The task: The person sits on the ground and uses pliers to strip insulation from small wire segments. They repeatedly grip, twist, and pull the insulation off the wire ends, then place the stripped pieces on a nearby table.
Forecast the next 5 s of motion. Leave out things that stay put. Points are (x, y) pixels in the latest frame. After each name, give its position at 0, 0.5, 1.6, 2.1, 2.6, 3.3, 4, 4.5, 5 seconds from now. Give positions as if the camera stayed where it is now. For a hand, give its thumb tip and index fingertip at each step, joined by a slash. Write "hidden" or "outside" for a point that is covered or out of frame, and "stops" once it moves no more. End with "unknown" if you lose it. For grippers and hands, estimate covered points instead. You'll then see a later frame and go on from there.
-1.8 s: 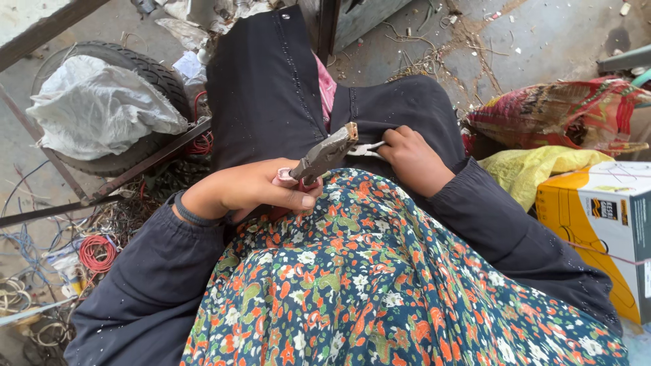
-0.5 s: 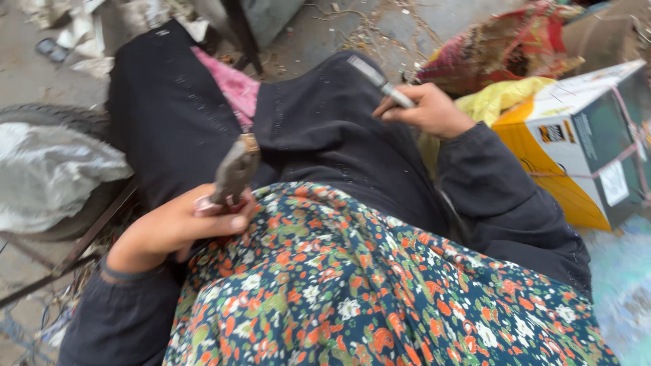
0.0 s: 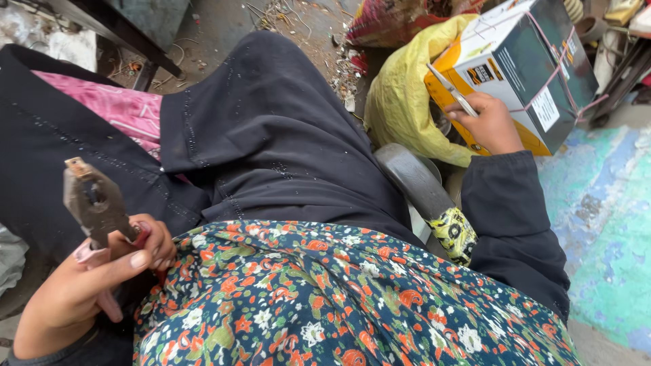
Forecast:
pliers with red and pink handles: (110, 234) (118, 231) (135, 232) (166, 227) (133, 239) (134, 242) (90, 255) (79, 262) (78, 266)
silver long-nose pliers: (458, 97) (489, 72) outside outside outside outside stops
tiny copper contact piece: (76, 166) (86, 157) (109, 155) (143, 163) (102, 173) (88, 187) hidden hidden hidden
left hand: (146, 257)/(152, 239) (150, 249)/(157, 231) (157, 245)/(173, 247) (186, 240)/(197, 236) (151, 253)/(168, 244) (147, 261)/(166, 205) (98, 271)/(128, 210) (96, 279)/(134, 223) (93, 284)/(136, 234)
right hand: (451, 114)/(449, 106) (467, 93)/(463, 85) outside outside outside (78, 196)/(64, 199) (143, 125)/(139, 126) (200, 171)/(170, 161) (148, 178)/(117, 176)

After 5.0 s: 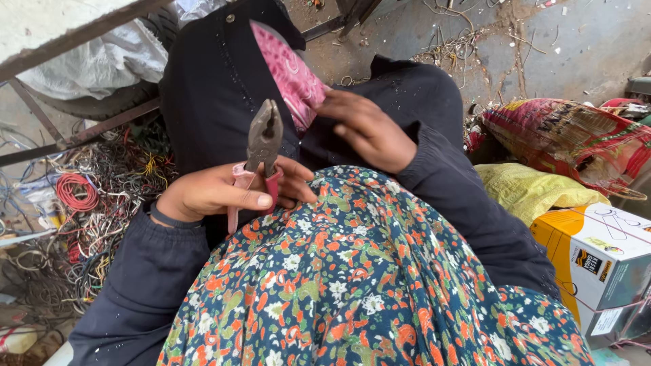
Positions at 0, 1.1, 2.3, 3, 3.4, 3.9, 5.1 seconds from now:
pliers with red and pink handles: (257, 171) (274, 177) (279, 162) (279, 172) (276, 173) (271, 177) (312, 170)
left hand: (268, 202)/(308, 178) (284, 210)/(327, 189) (296, 185)/(333, 166) (293, 195)/(332, 174) (292, 193)/(329, 171) (288, 191)/(321, 169) (324, 198)/(350, 180)
right hand: (339, 131)/(322, 111) (363, 171)/(360, 165) (292, 69)/(284, 59) outside outside outside outside

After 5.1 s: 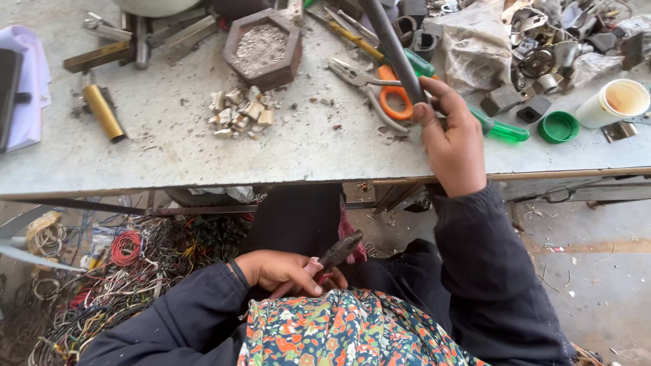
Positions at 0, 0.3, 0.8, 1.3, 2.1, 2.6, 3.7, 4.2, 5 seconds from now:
pliers with red and pink handles: (317, 267) (330, 263) (311, 201) (154, 99) (105, 109) stops
hammer with dark handle: (392, 46) (388, 47) (407, 55) (435, 69) (436, 84) (435, 78) (478, 86) stops
left hand: (317, 292)/(340, 288) (328, 290)/(344, 286) (320, 231)/(336, 211) (232, 93)/(199, 61) outside outside outside unknown
right hand: (416, 107)/(424, 80) (411, 116)/(421, 88) (435, 118)/(449, 96) (454, 133)/(462, 113) (459, 147)/(462, 125) (463, 136)/(463, 112) (407, 120)/(402, 104) (405, 125)/(400, 107) (411, 126)/(409, 111)

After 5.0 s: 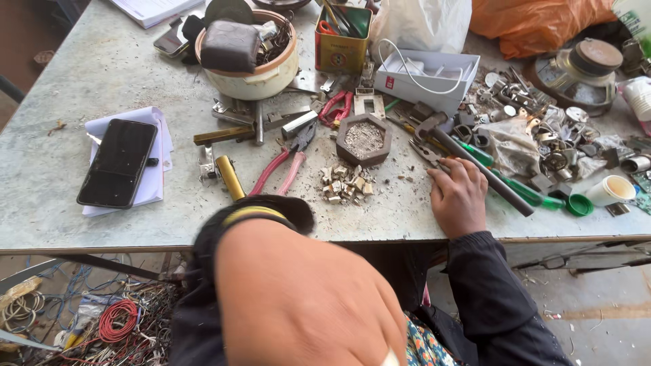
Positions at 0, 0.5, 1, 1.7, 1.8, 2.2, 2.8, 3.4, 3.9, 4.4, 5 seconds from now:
pliers with red and pink handles: (290, 155) (290, 155) (290, 155) (290, 155) (290, 155) (290, 155) (290, 155) (269, 126) (296, 100) (322, 93) (331, 108)
small white switch part with metal contacts: hidden hidden hidden (394, 36) (394, 33) (356, 119) (355, 123) (355, 123) (369, 106) (378, 102) (385, 105)
left hand: outside/(336, 350) outside (437, 9)/(425, 2) (402, 29)/(401, 15) (402, 33)/(405, 6) (369, 133)/(353, 112) (272, 148)/(256, 135) (267, 120)/(263, 104) (312, 118)/(311, 92) (311, 118)/(320, 86) (313, 139)/(314, 114)
right hand: (433, 182)/(430, 171) (436, 177)/(434, 167) (434, 171)/(432, 162) (432, 171)/(432, 164) (433, 169)/(432, 162) (424, 173)/(424, 164) (426, 169)/(424, 162) (419, 157)/(420, 149) (382, 115)/(384, 104) (378, 114)/(384, 99) (384, 115)/(388, 104)

